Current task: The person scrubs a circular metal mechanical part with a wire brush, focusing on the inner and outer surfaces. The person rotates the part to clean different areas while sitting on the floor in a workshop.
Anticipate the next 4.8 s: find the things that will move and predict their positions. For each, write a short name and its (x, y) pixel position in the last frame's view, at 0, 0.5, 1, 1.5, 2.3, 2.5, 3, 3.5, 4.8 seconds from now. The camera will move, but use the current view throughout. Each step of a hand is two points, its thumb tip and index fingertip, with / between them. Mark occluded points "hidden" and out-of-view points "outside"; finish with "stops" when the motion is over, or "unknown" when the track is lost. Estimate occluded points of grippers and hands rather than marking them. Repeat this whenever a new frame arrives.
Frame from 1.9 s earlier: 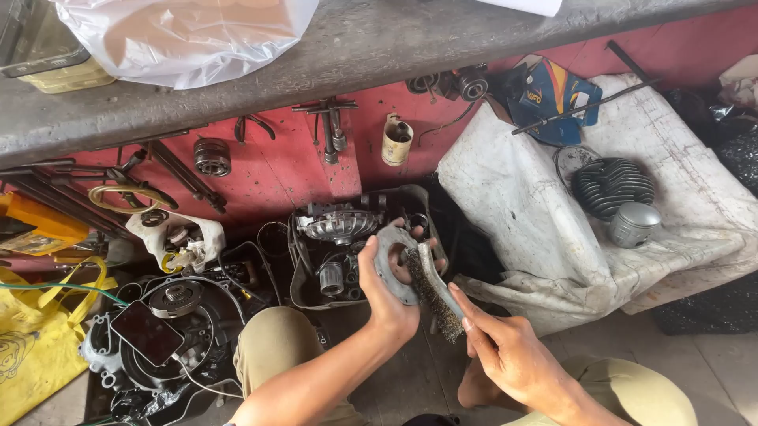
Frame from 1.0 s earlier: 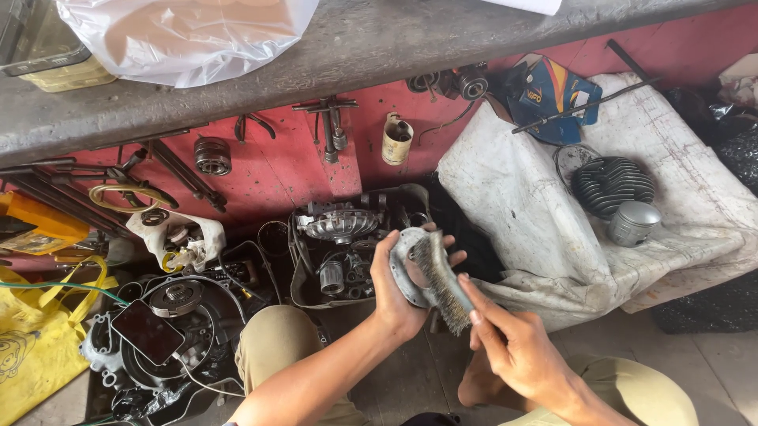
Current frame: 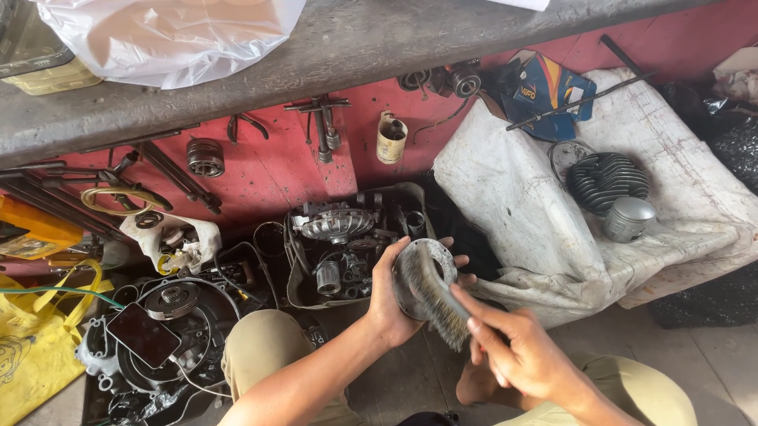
left hand: (408, 238)/(452, 243) (401, 235)/(446, 238) stops

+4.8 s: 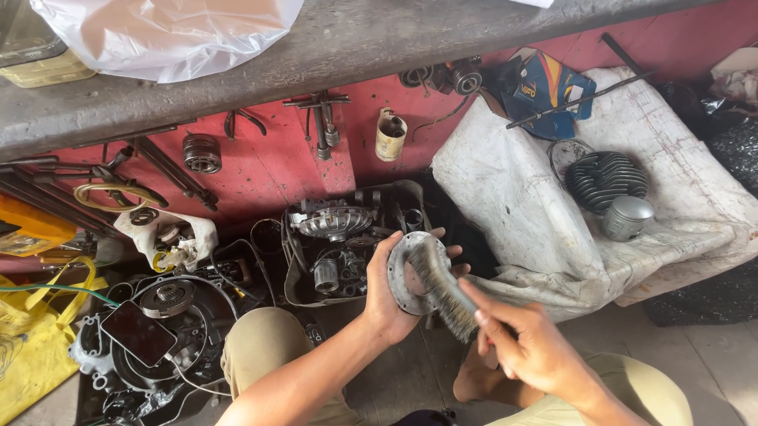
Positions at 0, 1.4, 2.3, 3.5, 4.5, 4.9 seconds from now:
circular metal ring plate: (418, 273) (416, 271) (414, 269) (440, 272) (455, 278) (411, 236)
wire brush with red handle: (456, 301) (454, 307) (450, 306) (460, 293) (463, 285) (449, 308)
left hand: (400, 233)/(442, 234) (400, 233)/(439, 234) (400, 232)/(435, 231) (449, 261)/(467, 251) (464, 291)/(459, 246) (413, 232)/(412, 204)

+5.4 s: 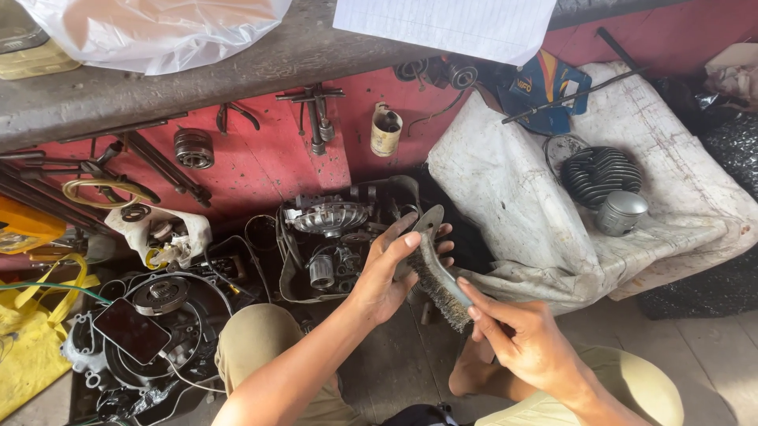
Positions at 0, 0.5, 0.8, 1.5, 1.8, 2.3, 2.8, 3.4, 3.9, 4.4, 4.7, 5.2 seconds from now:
circular metal ring plate: (418, 240) (426, 245) (447, 263) (417, 234) (423, 238) (446, 260) (436, 252) (403, 228) (392, 240) stops
left hand: (419, 234)/(424, 213) (428, 247)/(425, 223) (451, 274)/(467, 260) (420, 243)/(417, 205) (422, 243)/(423, 209) (454, 277)/(463, 258) (441, 260)/(450, 229) (404, 226)/(420, 197) (366, 214)/(411, 201) stops

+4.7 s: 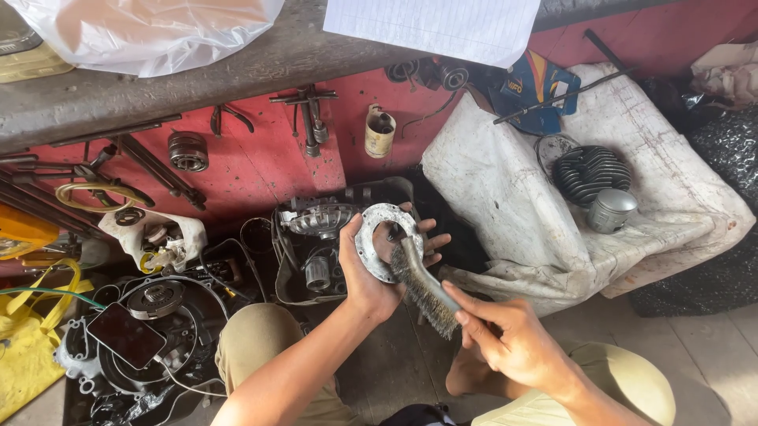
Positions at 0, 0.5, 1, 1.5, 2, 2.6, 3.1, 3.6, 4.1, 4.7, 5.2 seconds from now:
circular metal ring plate: (388, 243) (387, 242) (390, 242) (410, 255) (413, 256) (415, 256) (413, 254) (392, 242) (397, 251) (374, 236) (372, 234)
wire brush with red handle: (436, 298) (440, 293) (445, 290) (450, 278) (449, 289) (450, 288) (448, 292) (444, 296) stops
left hand: (361, 216)/(410, 206) (359, 217)/(409, 204) (364, 217)/(416, 204) (396, 221)/(442, 221) (402, 223)/(444, 225) (403, 223)/(446, 226) (400, 220)/(444, 225) (370, 211)/(417, 205) (375, 225)/(421, 213) (343, 214)/(387, 195) (341, 212)/(385, 193)
right hand: (460, 318)/(443, 285) (464, 316)/(446, 283) (468, 312)/(451, 278) (472, 303)/(456, 270) (471, 312)/(454, 275) (472, 311)/(455, 276) (470, 313)/(452, 278) (470, 311)/(450, 283) (466, 311)/(449, 280) (465, 316)/(447, 284) (465, 317)/(446, 286)

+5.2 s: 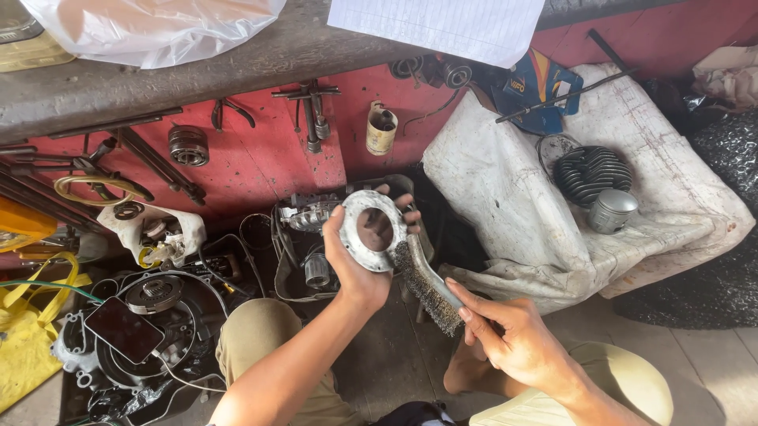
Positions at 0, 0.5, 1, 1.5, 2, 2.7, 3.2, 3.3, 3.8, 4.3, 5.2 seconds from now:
circular metal ring plate: (373, 231) (386, 239) (398, 250) (379, 236) (370, 230) (346, 219) (401, 251) (392, 240) (398, 248) (372, 229) (376, 230)
left hand: (342, 208)/(386, 190) (358, 218)/(402, 196) (372, 228)/(415, 211) (348, 218)/(390, 192) (337, 212)/(379, 189) (307, 205)/(349, 175) (384, 234)/(423, 207) (366, 222)/(407, 197) (374, 227)/(417, 205) (338, 210)/(378, 187) (341, 212)/(385, 187)

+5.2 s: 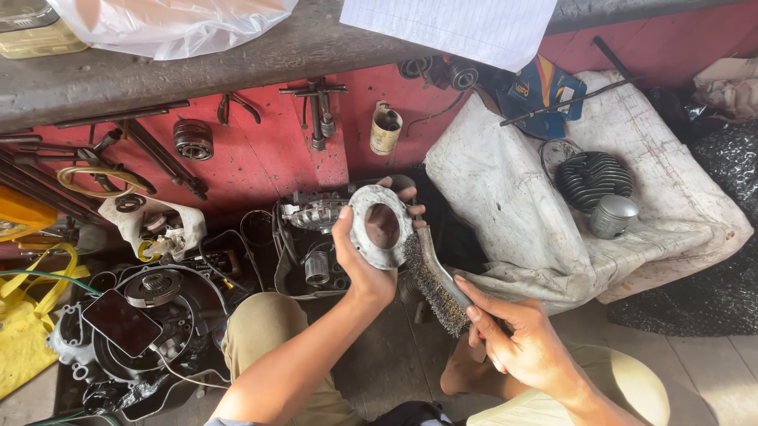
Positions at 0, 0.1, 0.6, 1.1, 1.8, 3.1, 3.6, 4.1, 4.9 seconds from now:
circular metal ring plate: (380, 227) (380, 228) (411, 254) (399, 242) (410, 241) (434, 246) (444, 254) (468, 272) (415, 235)
left hand: (346, 209)/(390, 184) (346, 211)/(390, 185) (390, 233)/(430, 213) (371, 223)/(415, 200) (391, 222)/(433, 196) (408, 232)/(433, 198) (424, 257)/(445, 200) (450, 294)/(465, 211) (391, 222)/(423, 182)
right hand: (472, 317)/(455, 284) (469, 316)/(452, 284) (471, 308)/(454, 276) (468, 314)/(451, 283) (475, 314)/(456, 282) (483, 310)/(461, 277) (485, 308)/(461, 277) (486, 305)/(464, 275) (478, 318)/(460, 283)

